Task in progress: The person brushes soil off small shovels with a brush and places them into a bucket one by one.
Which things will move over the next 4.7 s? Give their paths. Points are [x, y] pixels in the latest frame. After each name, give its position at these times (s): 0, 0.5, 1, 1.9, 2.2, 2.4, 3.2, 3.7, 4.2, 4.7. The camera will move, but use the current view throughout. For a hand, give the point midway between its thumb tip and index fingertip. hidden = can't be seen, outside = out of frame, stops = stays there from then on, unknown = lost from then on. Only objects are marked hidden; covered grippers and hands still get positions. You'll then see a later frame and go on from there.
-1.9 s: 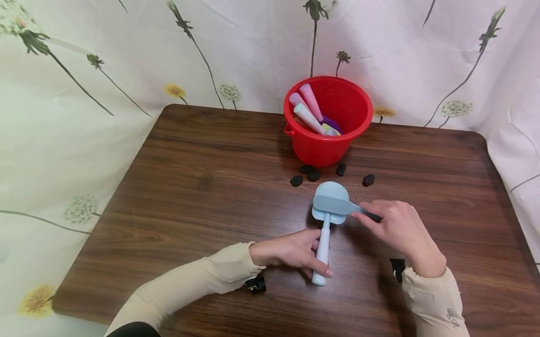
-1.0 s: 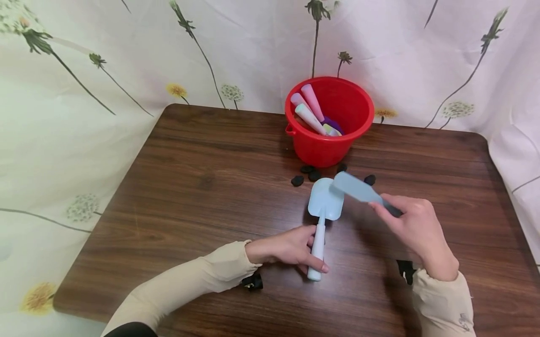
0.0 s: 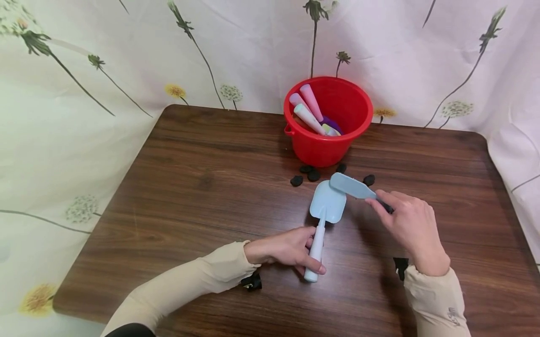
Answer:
light blue toy shovel: [322, 223] [321, 218] [323, 223] [322, 221] [322, 223] [323, 224] [323, 217] [317, 213] [320, 207] [322, 209]
blue-gray scrub brush: [363, 191] [350, 210] [362, 194] [351, 207] [356, 198] [358, 194] [377, 188] [385, 186] [383, 184] [357, 202]
left hand: [311, 260] [312, 256] [312, 260] [311, 257] [310, 260] [310, 261] [314, 252] [310, 239] [312, 223] [312, 225]
right hand: [360, 198] [347, 218] [358, 202] [347, 214] [350, 203] [355, 200] [375, 196] [381, 196] [379, 196] [354, 213]

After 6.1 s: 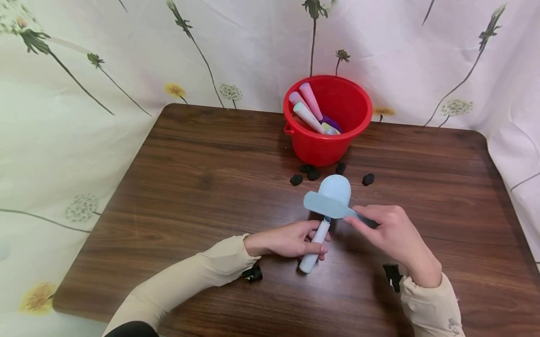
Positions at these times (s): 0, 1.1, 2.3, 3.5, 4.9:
light blue toy shovel: [327, 221] [328, 219] [329, 227] [319, 218] [325, 232]
blue-gray scrub brush: [341, 210] [362, 183] [351, 189] [349, 206] [351, 194]
left hand: [315, 245] [315, 246] [313, 253] [311, 247] [311, 260]
right hand: [337, 217] [358, 194] [345, 197] [345, 213] [347, 202]

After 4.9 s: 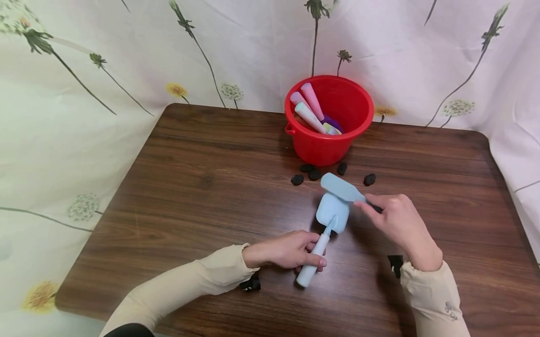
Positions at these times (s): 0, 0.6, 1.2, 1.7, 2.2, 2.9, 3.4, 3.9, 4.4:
light blue toy shovel: [327, 232] [320, 217] [322, 225] [322, 229] [319, 229] [309, 233] [303, 151] [317, 123] [326, 125]
blue-gray scrub brush: [352, 194] [347, 210] [354, 208] [360, 191] [341, 218] [369, 196] [361, 211] [349, 212] [335, 209]
left hand: [312, 260] [312, 243] [308, 254] [306, 256] [305, 255] [285, 256] [284, 169] [289, 137] [301, 128]
right hand: [348, 202] [344, 217] [349, 214] [356, 203] [339, 225] [364, 206] [359, 216] [351, 217] [338, 215]

